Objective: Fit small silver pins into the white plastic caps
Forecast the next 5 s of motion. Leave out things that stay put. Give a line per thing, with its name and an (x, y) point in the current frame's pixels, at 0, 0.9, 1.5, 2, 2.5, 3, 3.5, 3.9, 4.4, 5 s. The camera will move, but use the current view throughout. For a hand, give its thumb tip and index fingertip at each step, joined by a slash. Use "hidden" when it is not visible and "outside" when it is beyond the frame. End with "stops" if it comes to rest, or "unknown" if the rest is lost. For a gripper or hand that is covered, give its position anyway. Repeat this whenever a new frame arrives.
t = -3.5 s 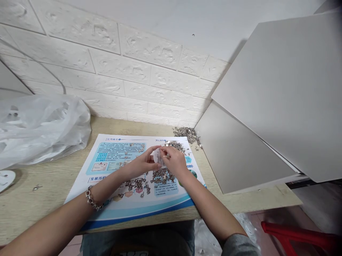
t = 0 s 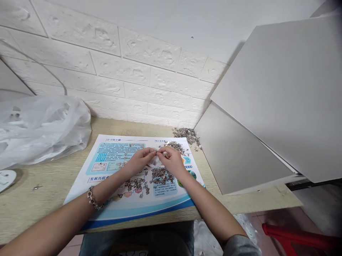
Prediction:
left hand: (158, 152)/(157, 158) (161, 157)/(161, 150) (161, 158)/(161, 150) (161, 158)/(161, 151) (161, 159)/(161, 151) (162, 159)/(162, 150) (162, 159)/(161, 151) (161, 159)/(158, 149) (164, 161)/(164, 154) (163, 162)/(163, 152)
right hand: (159, 153)/(158, 155) (163, 153)/(161, 154) (163, 154)/(161, 154) (163, 154)/(160, 153) (161, 154)/(159, 153) (162, 153)/(160, 153) (162, 155)/(161, 156) (161, 155)/(157, 152) (164, 146)/(163, 155) (161, 148)/(162, 157)

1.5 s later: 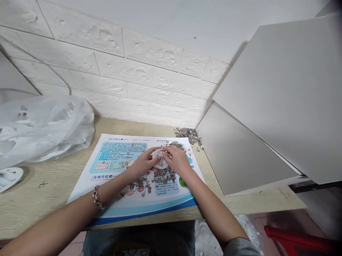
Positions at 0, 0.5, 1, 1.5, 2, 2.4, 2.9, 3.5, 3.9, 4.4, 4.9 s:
thin wooden stick: hidden hidden hidden hidden hidden hidden (175, 150) (175, 151) (170, 159) (173, 151) (169, 162)
left hand: (163, 157)/(163, 150) (163, 157)/(163, 151) (163, 158)/(163, 150) (164, 159)/(163, 150) (164, 159)/(163, 150) (163, 159)/(160, 148) (165, 161)/(166, 153) (165, 161)/(165, 152) (164, 163)/(167, 154) (165, 160)/(165, 150) (162, 165)/(167, 154)
right hand: (165, 154)/(162, 153) (164, 154)/(161, 153) (163, 154)/(160, 152) (164, 153)/(161, 153) (164, 155)/(162, 155) (163, 154)/(159, 151) (166, 146)/(164, 154) (163, 148)/(164, 156) (161, 152)/(163, 159) (164, 147)/(164, 155) (158, 156)/(160, 160)

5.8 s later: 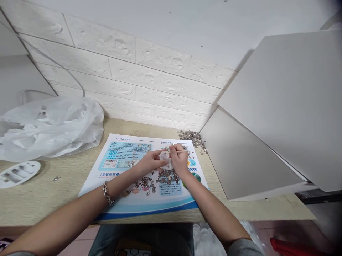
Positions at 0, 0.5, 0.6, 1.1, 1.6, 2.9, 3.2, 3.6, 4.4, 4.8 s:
round white plastic cap: (166, 159) (166, 160) (166, 158) (167, 158) (166, 153) (163, 151) (162, 149) (156, 152) stops
left hand: (169, 162)/(171, 151) (170, 160)/(171, 151) (170, 160)/(171, 151) (166, 158)/(171, 150) (164, 153)/(163, 143) (161, 156)/(159, 153) (159, 155)/(157, 150) (161, 149)/(158, 147) (163, 153)/(161, 150) (163, 152)/(158, 148)
right hand: (169, 147)/(170, 153) (169, 147)/(174, 157) (168, 148)/(175, 158) (192, 138)/(184, 151) (171, 149)/(172, 143) (168, 156)/(174, 158) (167, 158)/(171, 159) (166, 154)/(166, 162) (163, 157)/(164, 164) (163, 157)/(168, 164)

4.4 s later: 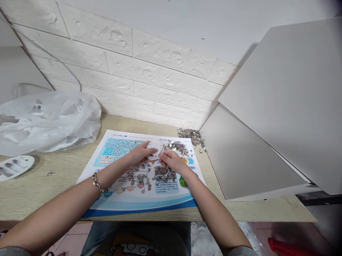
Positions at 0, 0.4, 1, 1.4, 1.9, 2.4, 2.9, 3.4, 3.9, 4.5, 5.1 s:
round white plastic cap: (154, 150) (154, 148) (154, 147) (151, 141) (147, 136) (149, 142) (148, 151) (148, 157) (149, 160) (151, 156) (155, 151)
left hand: (160, 150)/(158, 147) (160, 150)/(155, 146) (158, 150)/(153, 145) (157, 143)/(154, 139) (151, 140)/(152, 137) (147, 134)/(153, 140) (155, 148)/(158, 146) (155, 149)/(159, 148) (157, 145)/(159, 154) (159, 144)/(157, 150) (155, 144)/(158, 140)
right hand: (159, 154)/(161, 162) (159, 155)/(165, 162) (159, 155)/(166, 161) (163, 147)/(167, 153) (172, 142)/(175, 143) (174, 142)/(174, 144) (173, 143)/(173, 145) (171, 143)/(173, 147) (158, 148)/(158, 150) (153, 151)/(158, 152) (162, 144)/(161, 148)

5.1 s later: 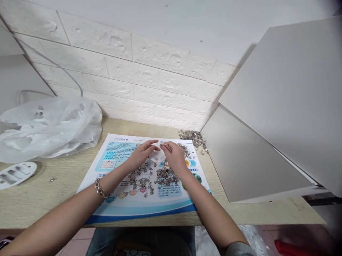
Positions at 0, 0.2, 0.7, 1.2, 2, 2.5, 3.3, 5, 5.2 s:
left hand: (157, 147)/(159, 143) (156, 148)/(153, 134) (161, 156)/(159, 143) (162, 157)/(161, 145) (160, 162)/(165, 148) (161, 151)/(161, 145) (161, 152)/(161, 149) (156, 149)/(159, 148) (154, 148)/(156, 148)
right hand: (163, 147)/(163, 151) (166, 146)/(164, 149) (165, 146)/(168, 153) (167, 151)/(169, 155) (169, 154)/(169, 157) (165, 149)/(164, 152) (165, 152)/(167, 156) (160, 152)/(158, 150) (160, 150)/(159, 149)

